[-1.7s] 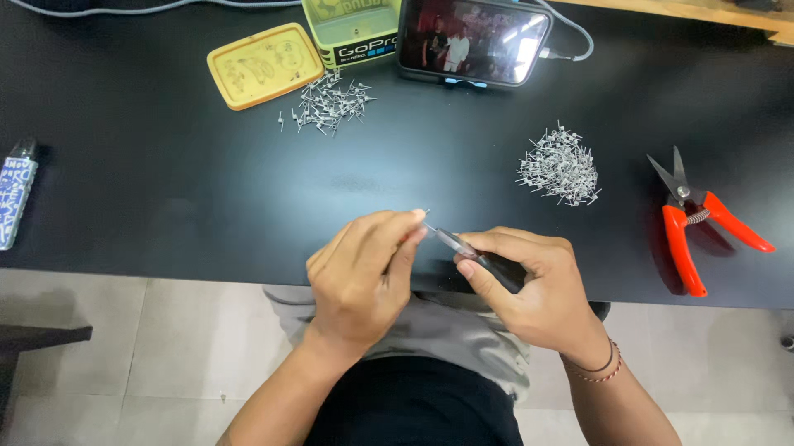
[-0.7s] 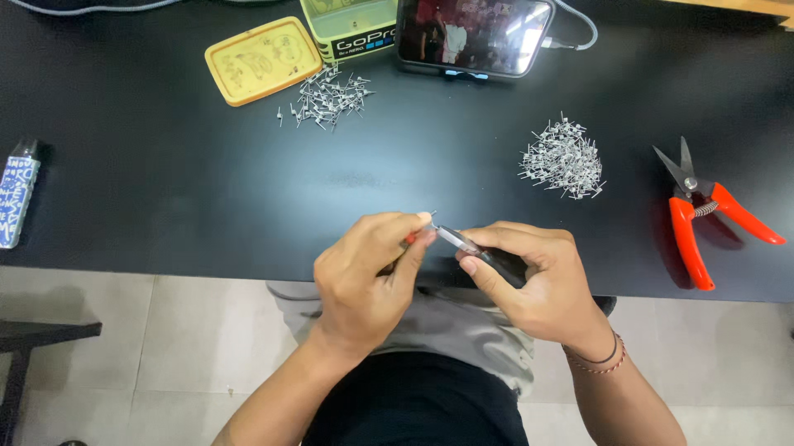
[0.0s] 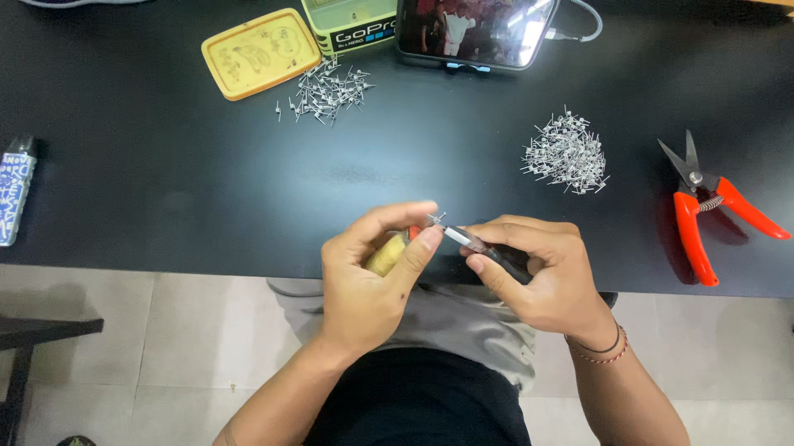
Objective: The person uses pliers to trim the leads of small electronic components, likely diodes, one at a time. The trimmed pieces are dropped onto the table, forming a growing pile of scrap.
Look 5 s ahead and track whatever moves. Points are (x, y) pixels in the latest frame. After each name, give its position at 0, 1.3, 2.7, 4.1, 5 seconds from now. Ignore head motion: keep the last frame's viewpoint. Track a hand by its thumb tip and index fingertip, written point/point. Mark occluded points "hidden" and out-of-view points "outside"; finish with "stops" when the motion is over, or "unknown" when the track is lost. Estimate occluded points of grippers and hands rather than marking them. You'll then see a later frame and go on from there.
black-handled needle-nose pliers: (486, 253) (617, 213) (488, 257) (484, 260) (478, 252)
wooden-handled awl tool: (392, 250) (344, 217) (383, 253) (377, 248) (383, 246)
small diode with wire leads: hidden (581, 201) (431, 223) (420, 223) (426, 208)
left hand: (439, 234)/(432, 211) (372, 203)/(357, 162) (421, 234)/(430, 223) (411, 226)/(409, 208) (418, 219)/(418, 198)
right hand: (471, 253)/(459, 241) (606, 208)/(603, 218) (472, 268)/(460, 231) (461, 264)/(457, 227) (455, 258)/(451, 223)

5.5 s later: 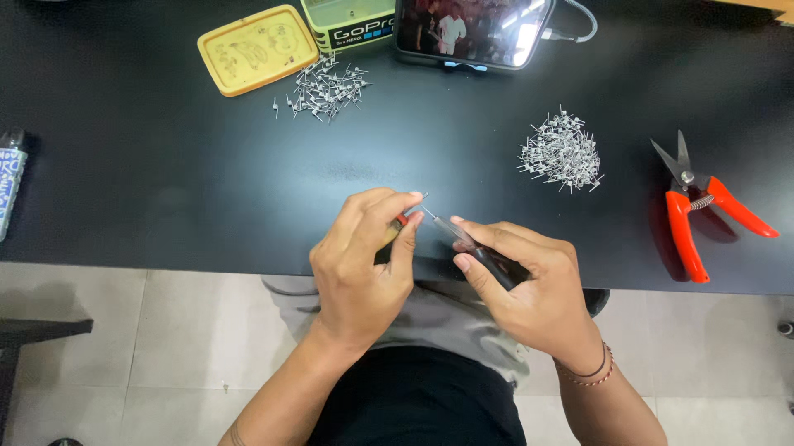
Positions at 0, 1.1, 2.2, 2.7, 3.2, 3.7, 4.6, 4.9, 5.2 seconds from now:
black-handled needle-nose pliers: (479, 250) (488, 250) (491, 256) (493, 255) (482, 256) (473, 252) (512, 251) (611, 211) (610, 217)
wooden-handled awl tool: (388, 234) (401, 244) (406, 268) (395, 239) (383, 234) (380, 232) (320, 192) (326, 200) (330, 200)
small diode with wire leads: (423, 202) (440, 208) (441, 221) (447, 214) (434, 203) (433, 204) hidden hidden hidden
left hand: (411, 209)/(415, 200) (438, 221)/(438, 211) (421, 227)/(442, 223) (440, 218)/(443, 214) (430, 209)/(434, 204) (426, 208)/(430, 201) (345, 172)/(298, 94) (355, 179)/(325, 130) (358, 182)/(344, 153)
right hand: (458, 258)/(453, 223) (471, 252)/(462, 236) (472, 258)/(461, 240) (476, 259)/(465, 238) (470, 254)/(468, 223) (466, 248)/(458, 216) (501, 253)/(506, 223) (602, 212)/(587, 185) (595, 210)/(583, 210)

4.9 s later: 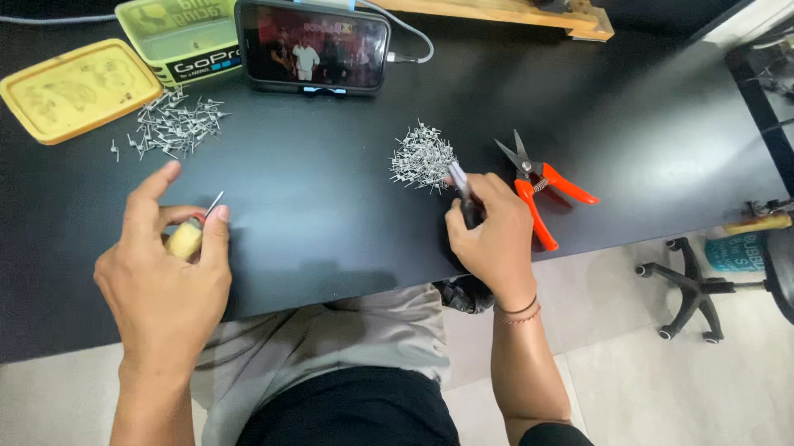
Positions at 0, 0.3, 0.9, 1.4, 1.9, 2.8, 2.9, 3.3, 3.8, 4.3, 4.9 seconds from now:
black-handled needle-nose pliers: (468, 202) (468, 208) (455, 218) (413, 235) (388, 244) (342, 257) (341, 257) (342, 260) (351, 263) (346, 257) (348, 255)
wooden-handled awl tool: (187, 238) (193, 238) (199, 242) (294, 304) (281, 289) (238, 275) (238, 273) (245, 271) (233, 269) (236, 275) (248, 258)
small diode with wire leads: hidden hidden (426, 211) (354, 246) (331, 246) (287, 233) (288, 232) (285, 230) (280, 228) (283, 228) (284, 219)
left hand: (218, 211)/(172, 164) (222, 214)/(201, 186) (225, 219)/(216, 201) (335, 279)/(341, 248) (325, 266)/(324, 242) (275, 244)/(282, 232) (275, 242)/(289, 231) (277, 232)/(273, 241) (266, 234)/(279, 225) (287, 249)/(284, 224) (276, 230)/(272, 212)
right hand: (461, 204)/(445, 183) (456, 204)/(446, 205) (438, 216)/(433, 218) (369, 241)/(371, 239) (332, 246)/(341, 243) (319, 265)/(315, 239) (321, 264)/(316, 241) (324, 266)/(313, 243) (334, 268)/(323, 241) (325, 260)/(317, 233) (333, 265)/(325, 243)

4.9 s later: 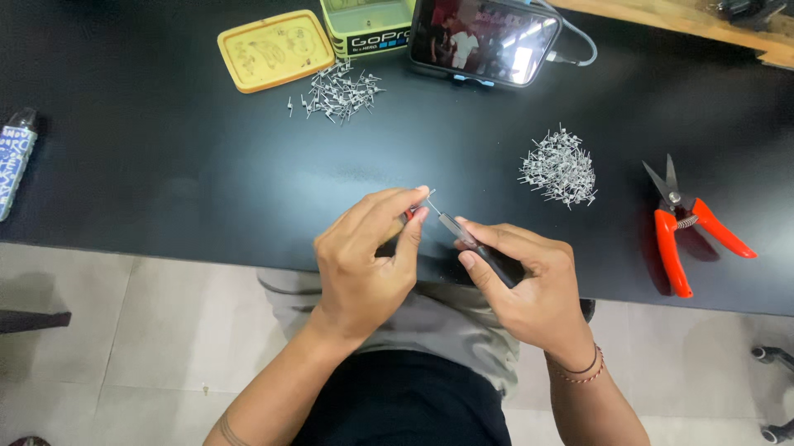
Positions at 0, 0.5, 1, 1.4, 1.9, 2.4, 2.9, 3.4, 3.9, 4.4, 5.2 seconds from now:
black-handled needle-nose pliers: (478, 248) (483, 252) (491, 253) (492, 252) (493, 250) (496, 256) (491, 257) (495, 260) (505, 261) (494, 258) (600, 245)
wooden-handled awl tool: (393, 228) (380, 236) (396, 238) (401, 240) (407, 243) (412, 264) (394, 244) (398, 253) (393, 245) (374, 226) (345, 197)
small diode with wire leads: (429, 199) (432, 206) (443, 209) (450, 209) (453, 210) (449, 220) (442, 219) (448, 225) (441, 215) (442, 213) hidden
left hand: (421, 208)/(426, 190) (415, 218)/(428, 206) (435, 226)/(437, 208) (444, 219)/(451, 216) (451, 227)/(448, 204) (432, 223)/(449, 223) (432, 231)/(436, 219) (443, 238)/(443, 219) (433, 221)/(437, 216) (431, 217)/(434, 212) (368, 174)/(352, 120)
right hand: (462, 253)/(459, 231) (466, 256)/(458, 234) (476, 258)/(467, 237) (477, 257)/(467, 236) (476, 255)/(469, 232) (477, 259)/(470, 237) (475, 261)/(464, 241) (475, 266)/(468, 246) (489, 269)/(485, 240) (483, 252)/(483, 238) (590, 253)/(586, 242)

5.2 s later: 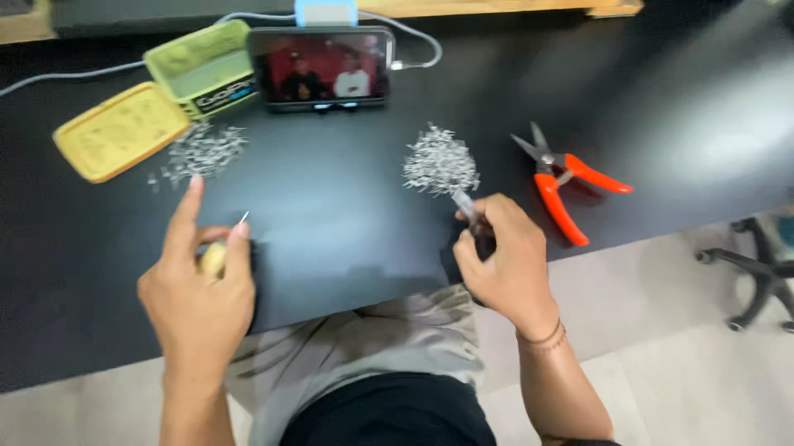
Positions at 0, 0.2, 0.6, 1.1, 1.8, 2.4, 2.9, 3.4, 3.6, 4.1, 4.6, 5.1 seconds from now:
black-handled needle-nose pliers: (476, 224) (500, 200) (502, 206) (483, 229) (412, 257) (375, 272) (363, 280) (361, 286) (366, 279) (362, 282) (362, 285) (372, 282)
wooden-handled awl tool: (216, 256) (218, 263) (222, 260) (253, 289) (315, 316) (279, 301) (268, 301) (272, 301) (270, 301) (269, 302) (269, 302) (263, 303)
small diode with wire leads: hidden hidden (472, 196) (433, 221) (360, 267) (318, 258) (305, 263) (310, 265) (308, 260) (309, 260) (309, 262) (302, 259)
left hand: (236, 226)/(196, 180) (242, 232)/(224, 207) (243, 232)/(239, 221) (292, 269)/(285, 235) (353, 297)/(358, 267) (308, 277)/(320, 253) (299, 275)/(302, 263) (306, 276)/(307, 269) (302, 271)/(307, 265) (298, 272)/(312, 262) (296, 266)/(296, 275) (286, 272)/(307, 254)
right hand: (471, 234)/(464, 225) (498, 209)/(497, 204) (490, 201)/(479, 203) (451, 223)/(444, 229) (360, 284)/(370, 271) (366, 292)/(344, 262) (345, 290)/(331, 257) (342, 298)/(324, 270) (349, 292)/(334, 255) (343, 292)/(331, 258) (346, 298)/(333, 262) (353, 292)/(341, 257)

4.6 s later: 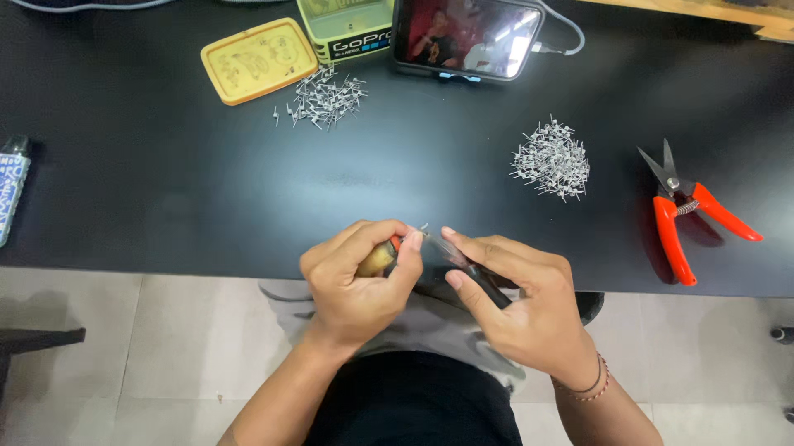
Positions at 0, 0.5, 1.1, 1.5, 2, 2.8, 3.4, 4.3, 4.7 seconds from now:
black-handled needle-nose pliers: (469, 266) (480, 265) (472, 261) (471, 256) (472, 256) (479, 263) (482, 259) (491, 269) (508, 274)
wooden-handled awl tool: (378, 258) (370, 257) (376, 260) (377, 259) (388, 238) hidden hidden (393, 262) hidden
small diode with wire leads: (423, 229) (416, 224) (421, 228) (418, 209) (419, 210) (428, 224) (436, 223) (441, 234) (432, 240)
left hand: (411, 230)/(410, 238) (401, 233)/(419, 221) (416, 248)/(423, 229) (406, 219)/(413, 210) (406, 217)/(412, 209) (417, 232)/(419, 224) (424, 229)/(434, 223) (435, 241)/(434, 232) (419, 249)/(429, 239)
right hand: (449, 275)/(445, 236) (458, 270)/(455, 232) (449, 266)/(446, 233) (452, 263)/(447, 231) (453, 265)/(447, 231) (460, 271)/(452, 240) (467, 265)/(455, 246) (476, 278)/(464, 252) (485, 283)/(485, 244)

